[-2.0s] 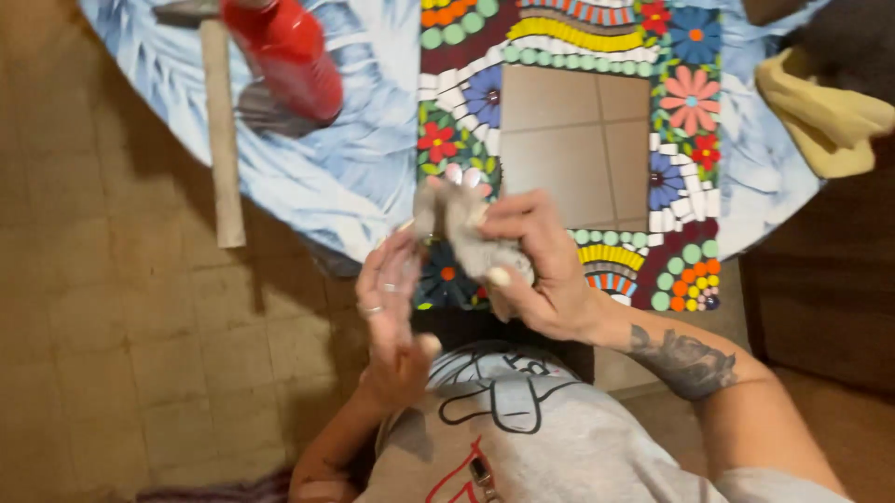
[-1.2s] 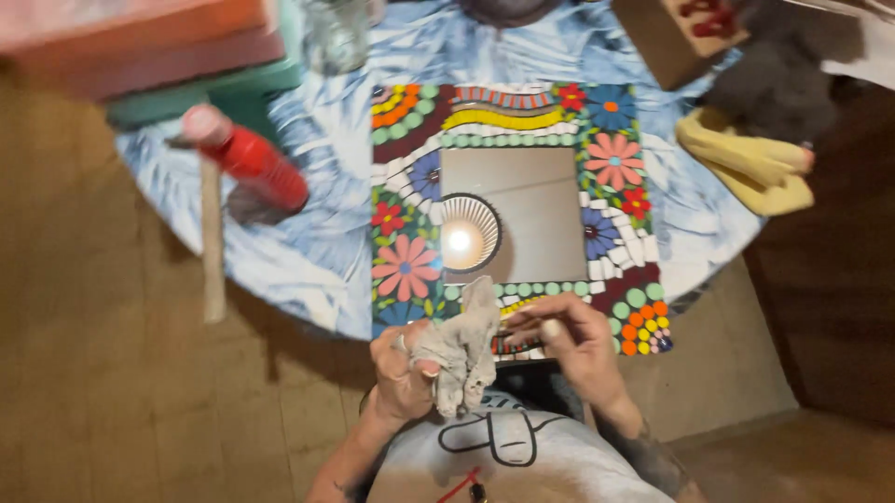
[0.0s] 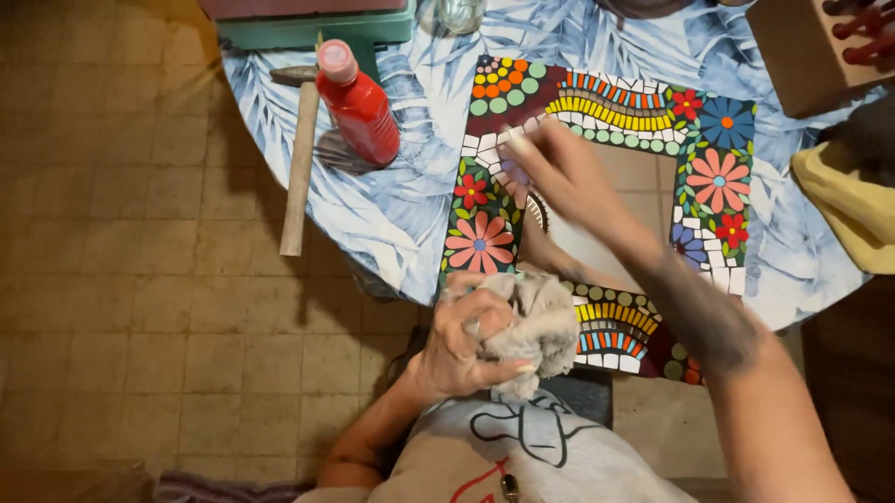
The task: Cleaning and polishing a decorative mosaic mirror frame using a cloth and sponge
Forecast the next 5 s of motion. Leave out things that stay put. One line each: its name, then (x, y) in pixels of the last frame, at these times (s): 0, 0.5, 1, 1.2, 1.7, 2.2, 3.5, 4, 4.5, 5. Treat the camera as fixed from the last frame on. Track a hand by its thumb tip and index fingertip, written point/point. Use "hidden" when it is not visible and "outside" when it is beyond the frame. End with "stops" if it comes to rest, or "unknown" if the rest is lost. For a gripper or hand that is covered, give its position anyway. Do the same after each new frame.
grey cleaning cloth: (531, 328) (451, 348) (430, 363) (438, 356) (369, 349) (348, 333) (321, 329) (331, 333) (334, 335) (356, 339)
yellow and green sponge: (320, 39) (324, 46) (492, 87) (535, 154) (489, 212) (440, 286) (404, 239) (459, 320) (457, 249) (560, 332)
left hand: (529, 367)/(505, 332) (437, 379)/(431, 341) (407, 391)/(421, 353) (414, 382)/(422, 347) (347, 395)/(348, 347) (315, 372)/(333, 333) (297, 377)/(308, 324) (299, 383)/(309, 324) (310, 377)/(317, 307) (311, 344)/(318, 312)
right hand: (508, 140)/(513, 163) (349, 55)/(373, 50) (524, 83)/(513, 72) (579, 152)/(544, 145) (538, 213)/(521, 164) (482, 310)/(456, 289) (452, 272)/(429, 240) (507, 350)/(476, 335) (498, 279)/(481, 257) (604, 381)/(564, 335)

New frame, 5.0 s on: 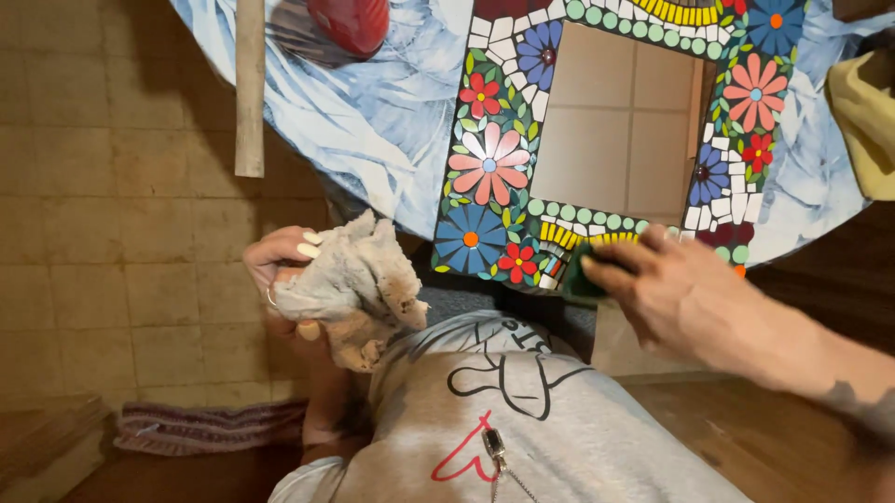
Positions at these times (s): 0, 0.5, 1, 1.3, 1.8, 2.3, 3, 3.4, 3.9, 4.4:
grey cleaning cloth: (357, 286) (364, 276) (488, 209) (510, 58) (524, 112) (552, 179) (521, 138) (546, 214) (477, 182) (457, 195)
yellow and green sponge: (593, 270) (504, 131) outside outside outside outside hidden hidden hidden hidden
left hand: (303, 296)/(304, 255) (299, 291)/(318, 259) (488, 280)/(521, 243) (508, 113)/(519, 107) (549, 170)/(558, 144) (547, 191)/(547, 197) (531, 201)/(519, 163) (579, 255)/(572, 217) (527, 204)/(527, 178) (508, 219)/(499, 193)

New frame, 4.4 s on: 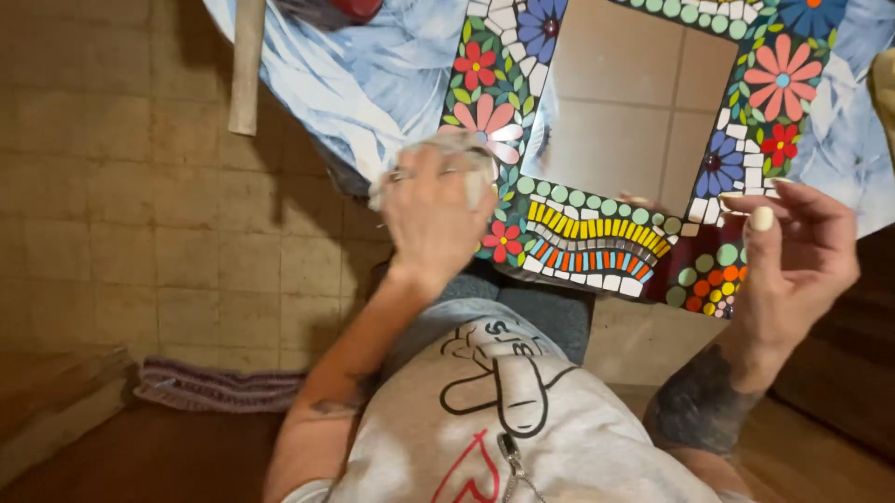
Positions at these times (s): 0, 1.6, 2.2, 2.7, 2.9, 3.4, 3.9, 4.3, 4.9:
grey cleaning cloth: (441, 168) (550, 232) (373, 201) (594, 252) (606, 250) (353, 175) (579, 241) (469, 49) (398, 188)
left hand: (492, 196)/(483, 168) (582, 262)/(575, 236) (411, 216)/(403, 198) (413, 355)/(480, 242) (249, 260)/(293, 194) (314, 223)/(318, 185) (413, 292)/(431, 269) (398, 306)/(424, 274) (361, 264)/(384, 222)
right hand: (758, 204)/(778, 189) (664, 225)/(672, 197) (668, 233)/(687, 206) (577, 284)/(632, 232) (582, 284)/(600, 248) (334, 173)/(367, 160) (563, 287)/(569, 247) (451, 67)/(470, 68) (420, 202)/(414, 179)

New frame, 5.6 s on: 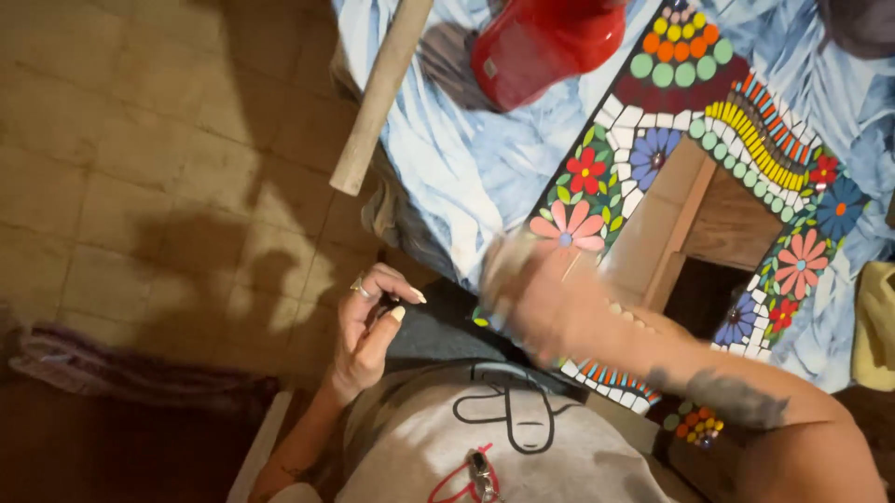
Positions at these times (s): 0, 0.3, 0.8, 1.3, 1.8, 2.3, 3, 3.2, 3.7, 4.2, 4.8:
grey cleaning cloth: (510, 265) (574, 184) (538, 218) (587, 208) (564, 331) (577, 333) (511, 313) (560, 302) (516, 320) (552, 264) (581, 349)
left hand: (402, 311)/(417, 301) (404, 317)/(418, 309) (412, 338)/(428, 332) (421, 347)/(442, 341) (466, 335)/(476, 323) (445, 314)/(461, 330) (507, 365)/(518, 295) (562, 342)/(602, 338) (561, 323)/(560, 309) (596, 266)/(592, 246) (562, 377)/(615, 361)
right hand: (521, 263)/(514, 253) (558, 271)/(546, 260) (537, 218)/(538, 200) (575, 263)/(577, 244) (569, 364)/(560, 342) (562, 366)/(560, 349) (773, 444)/(709, 341) (817, 431)/(770, 380) (801, 413)/(767, 395) (784, 413)/(748, 393) (782, 416)/(744, 388)

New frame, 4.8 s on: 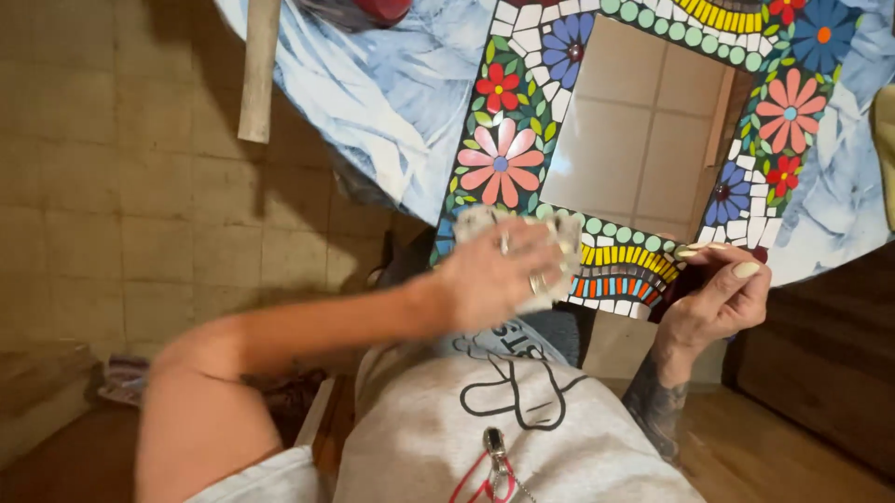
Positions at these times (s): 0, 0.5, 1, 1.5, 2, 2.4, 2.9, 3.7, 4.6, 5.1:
grey cleaning cloth: (529, 251) (533, 118) (567, 34) (559, 277) (542, 274) (574, 336) (690, 283) (643, 287) (492, 351) (536, 348)
left hand: (516, 284)/(565, 255) (541, 136)/(567, 107) (583, 90)/(596, 55) (531, 299)/(570, 293) (482, 276)/(492, 214) (561, 386)/(569, 234) (461, 325)/(515, 245) (524, 270)/(559, 245) (486, 379)/(483, 330) (531, 431)/(507, 346)
right hand: (749, 269)/(714, 254) (751, 270)/(714, 258) (759, 274)/(718, 262) (668, 289)/(647, 249) (646, 260)/(643, 268) (586, 323)/(584, 312) outside (803, 358)/(811, 344) (512, 372)/(504, 356) (549, 366)/(540, 328)

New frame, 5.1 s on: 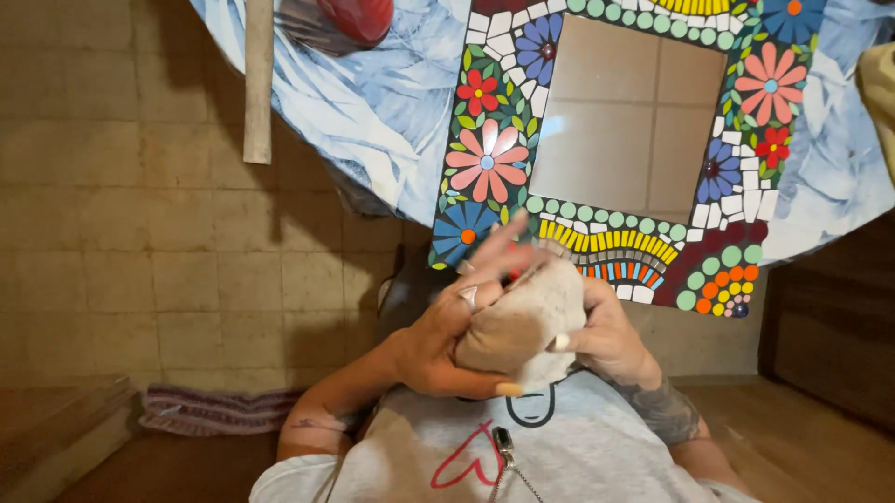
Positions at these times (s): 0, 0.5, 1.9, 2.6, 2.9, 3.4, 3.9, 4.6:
grey cleaning cloth: (529, 324) (442, 134) (527, 247) (638, 307) (665, 355) (600, 283) (417, 260) (435, 269)
left hand: (520, 394)/(496, 321) (466, 187)/(467, 144) (535, 249)/(547, 244) (643, 292)/(639, 275) (660, 298)/(666, 293) (381, 243)/(385, 228) (398, 275)/(437, 266) (392, 267)/(443, 253)
right hand: (547, 343)/(536, 309) (710, 242)/(722, 240) (756, 242)/(775, 246) (728, 313)/(720, 249) (637, 319)/(674, 278) (583, 324)/(592, 275) (415, 287)/(411, 275) (450, 286)/(424, 285)

